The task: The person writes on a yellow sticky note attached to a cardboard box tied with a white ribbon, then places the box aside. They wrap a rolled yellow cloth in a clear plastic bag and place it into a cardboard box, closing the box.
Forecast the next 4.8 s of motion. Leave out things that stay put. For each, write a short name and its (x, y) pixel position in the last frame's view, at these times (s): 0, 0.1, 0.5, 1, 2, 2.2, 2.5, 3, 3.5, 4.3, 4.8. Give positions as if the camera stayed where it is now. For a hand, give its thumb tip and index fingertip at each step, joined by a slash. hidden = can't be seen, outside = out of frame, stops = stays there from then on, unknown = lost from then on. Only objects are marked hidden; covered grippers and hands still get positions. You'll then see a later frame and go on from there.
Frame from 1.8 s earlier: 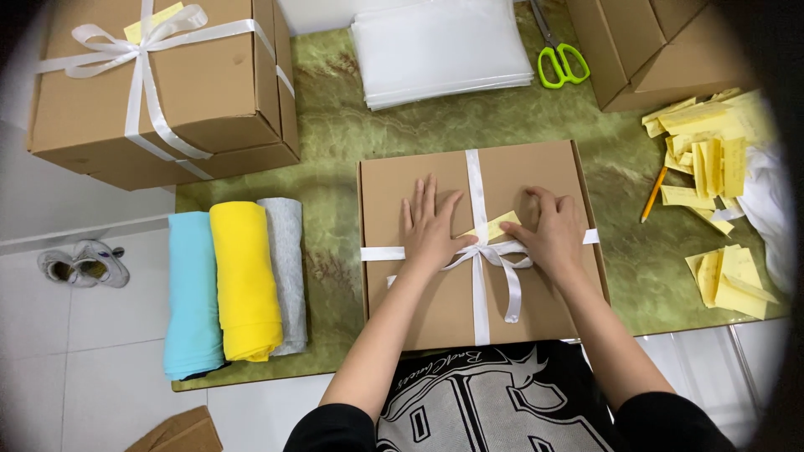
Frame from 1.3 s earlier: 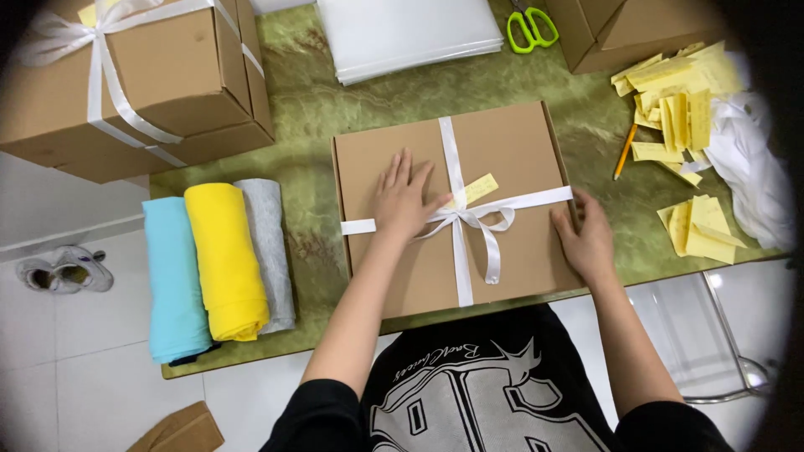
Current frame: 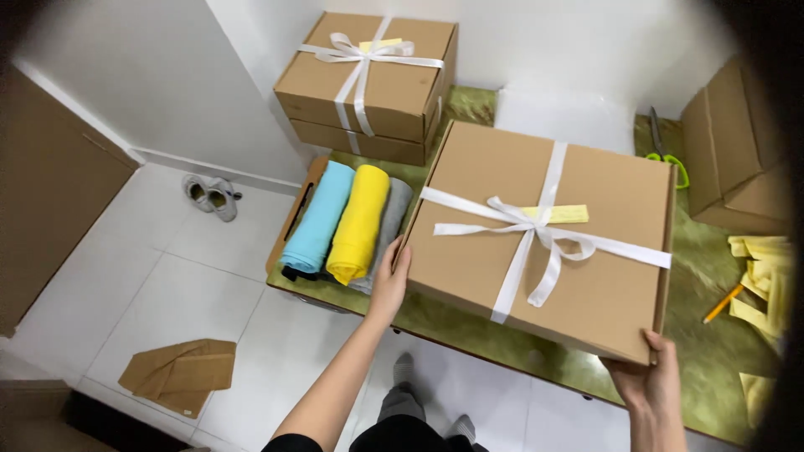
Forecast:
cardboard box with white ribbon: (540, 236) (532, 207) (404, 60) (363, 33) stops
folded yellow sticky note: (557, 215) (553, 185) (428, 30) (380, 10) (388, 14) stops
left hand: (406, 250)/(403, 237) (387, 235)/(389, 221) (291, 135)/(275, 122) (311, 103)/(301, 82) (400, 134)/(400, 123) (448, 143)/(453, 139) (489, 155)/(494, 154) (523, 146)/(509, 137) (518, 143)/(517, 131) (501, 140)/(481, 136) (492, 143)/(482, 147)
right hand: (647, 336)/(638, 320) (641, 310)/(635, 292) (511, 127)/(512, 122) (424, 60)/(429, 71) (525, 137)/(528, 138) (584, 153)/(585, 154) (647, 171)/(646, 171) (633, 169)/(645, 165) (632, 163)/(639, 164) (624, 168)/(628, 167) (656, 149)/(660, 146)

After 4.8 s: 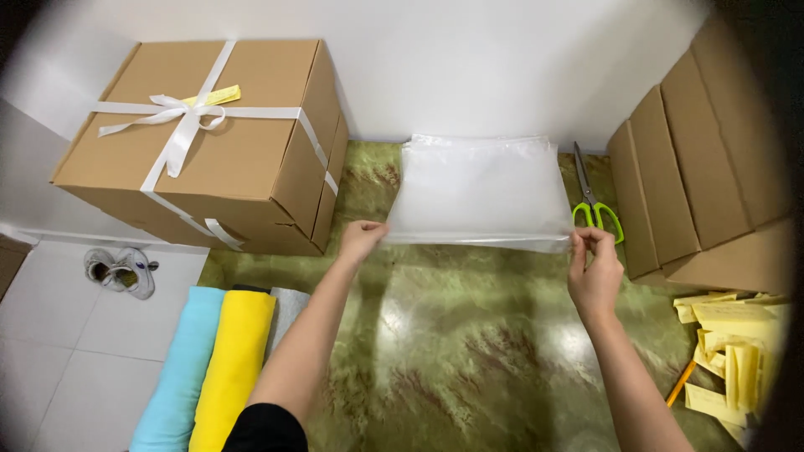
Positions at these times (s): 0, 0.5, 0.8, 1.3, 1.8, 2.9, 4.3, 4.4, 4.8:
clear plastic zip bag: (480, 201) (498, 243) (487, 260) (474, 337) (471, 335) (472, 349) (464, 323) (460, 318) (459, 314)
left hand: (393, 227)/(385, 227) (364, 224)/(374, 217) (399, 300)/(370, 258) (412, 342)/(402, 305) (416, 362)/(410, 326) (383, 437)/(382, 393) (394, 400)/(391, 397) (378, 389)/(372, 384) (365, 387)/(359, 384)
right hand: (576, 236)/(580, 234) (646, 257)/(653, 260) (596, 255)/(600, 255) (506, 330)/(516, 304) (493, 334)/(505, 306) outside/(402, 451) (454, 404)/(462, 405) (491, 407)/(499, 409) (574, 407)/(583, 407)

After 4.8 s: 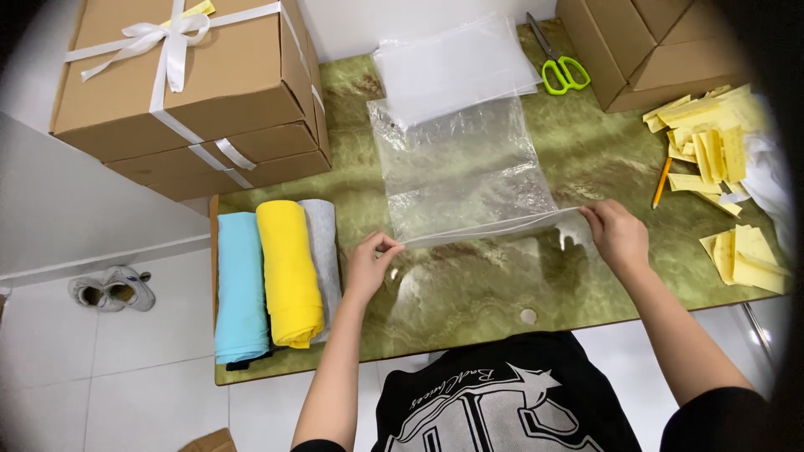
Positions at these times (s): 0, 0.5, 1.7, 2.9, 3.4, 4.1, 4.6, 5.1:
clear plastic zip bag: (465, 176) (471, 191) (459, 171) (475, 176) (480, 143) (458, 146) stops
rolled yellow cloth: (289, 272) (289, 272) (289, 272) (289, 272) (289, 272) (292, 264) (341, 238) (514, 231)
left hand: (404, 248)/(398, 249) (411, 246)/(413, 249) (459, 264)/(464, 253) (464, 215)/(467, 209) (478, 214)/(481, 208) (306, 255)/(263, 259) (359, 236)/(325, 223) (524, 248)/(495, 208)
right hand: (580, 210)/(587, 210) (579, 211)/(584, 214) (553, 221)/(559, 212) (457, 198)/(455, 167) (439, 158)/(449, 99) (475, 242)/(476, 209) (468, 213)/(450, 215) (508, 215)/(499, 215)

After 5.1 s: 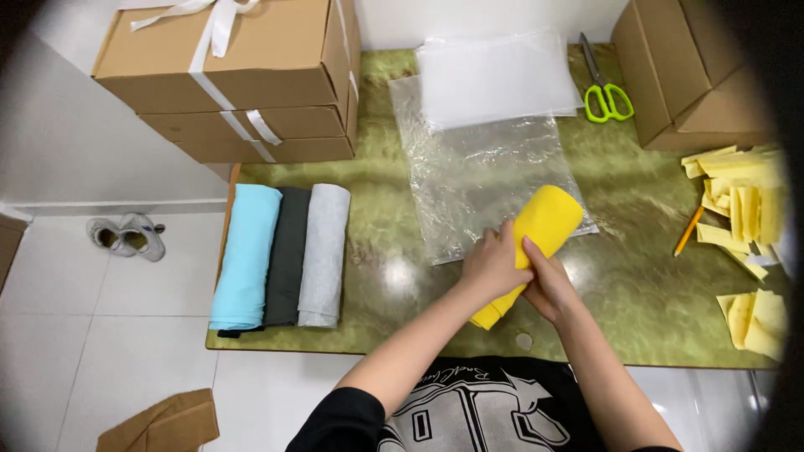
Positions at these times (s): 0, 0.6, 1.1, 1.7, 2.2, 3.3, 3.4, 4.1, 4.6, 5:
clear plastic zip bag: (487, 161) (482, 169) (488, 166) (481, 180) (489, 187) (486, 196) (484, 194) (495, 193) (556, 232) (554, 232)
rolled yellow cloth: (526, 256) (576, 285) (531, 293) (520, 221) (514, 203) (495, 209) (494, 207) (498, 206) (559, 245) (557, 238)
left hand: (534, 276)/(511, 229) (463, 261)/(472, 243) (450, 256)/(472, 228) (459, 270)/(486, 256) (448, 287)/(477, 273) (433, 261)/(430, 272) (430, 262)/(428, 271) (432, 271)/(427, 275) (486, 289)/(473, 283) (484, 291)/(473, 284)
right hand: (524, 238)/(514, 237) (551, 267)/(574, 261) (505, 292)/(514, 258) (530, 198)/(529, 209) (532, 191)/(543, 204) (484, 262)/(480, 226) (482, 257)/(480, 224) (517, 249)/(540, 212) (546, 298)/(559, 262) (522, 288)/(527, 256)

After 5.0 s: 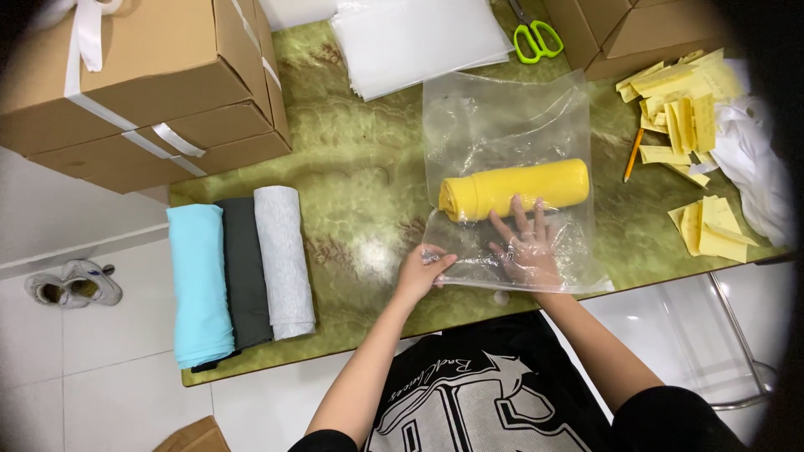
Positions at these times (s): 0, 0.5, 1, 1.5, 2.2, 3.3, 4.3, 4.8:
clear plastic zip bag: (510, 183) (505, 176) (505, 168) (505, 169) (499, 161) (484, 178) (475, 191) (471, 194)
rolled yellow cloth: (514, 190) (507, 161) (504, 161) (508, 176) (482, 93) (472, 108) stops
left hand: (455, 258)/(443, 253) (456, 258)/(444, 263) (453, 241)/(443, 252) (455, 234)/(444, 240) (449, 237)/(435, 245) (399, 236)/(405, 245) (456, 157)/(439, 119) (435, 182)/(429, 152)
right hand: (490, 246)/(489, 214) (485, 203)/(482, 172) (494, 172)/(504, 146) (497, 200)/(503, 165) (471, 117)/(475, 85) (493, 296)/(491, 254) (479, 149)/(493, 113) (500, 164)/(510, 140)

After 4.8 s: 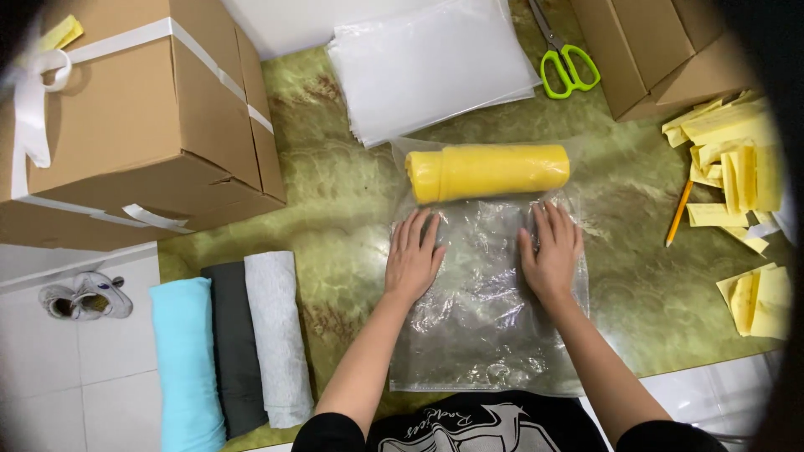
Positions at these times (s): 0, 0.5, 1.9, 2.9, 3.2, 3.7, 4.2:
clear plastic zip bag: (489, 261) (489, 261) (489, 261) (485, 291) (484, 290) (483, 270) (489, 251)
left hand: (445, 248)/(438, 216) (442, 249)/(437, 215) (474, 338)/(467, 304) (565, 345)/(560, 348) (566, 340)/(552, 345) (505, 350)/(492, 355) (397, 370)/(393, 367)
right hand: (520, 231)/(533, 205) (515, 242)/(525, 210) (566, 350)/(572, 329) (569, 326)/(563, 332) (573, 322)/(565, 332) (613, 266)/(600, 272) (612, 276)/(601, 278)

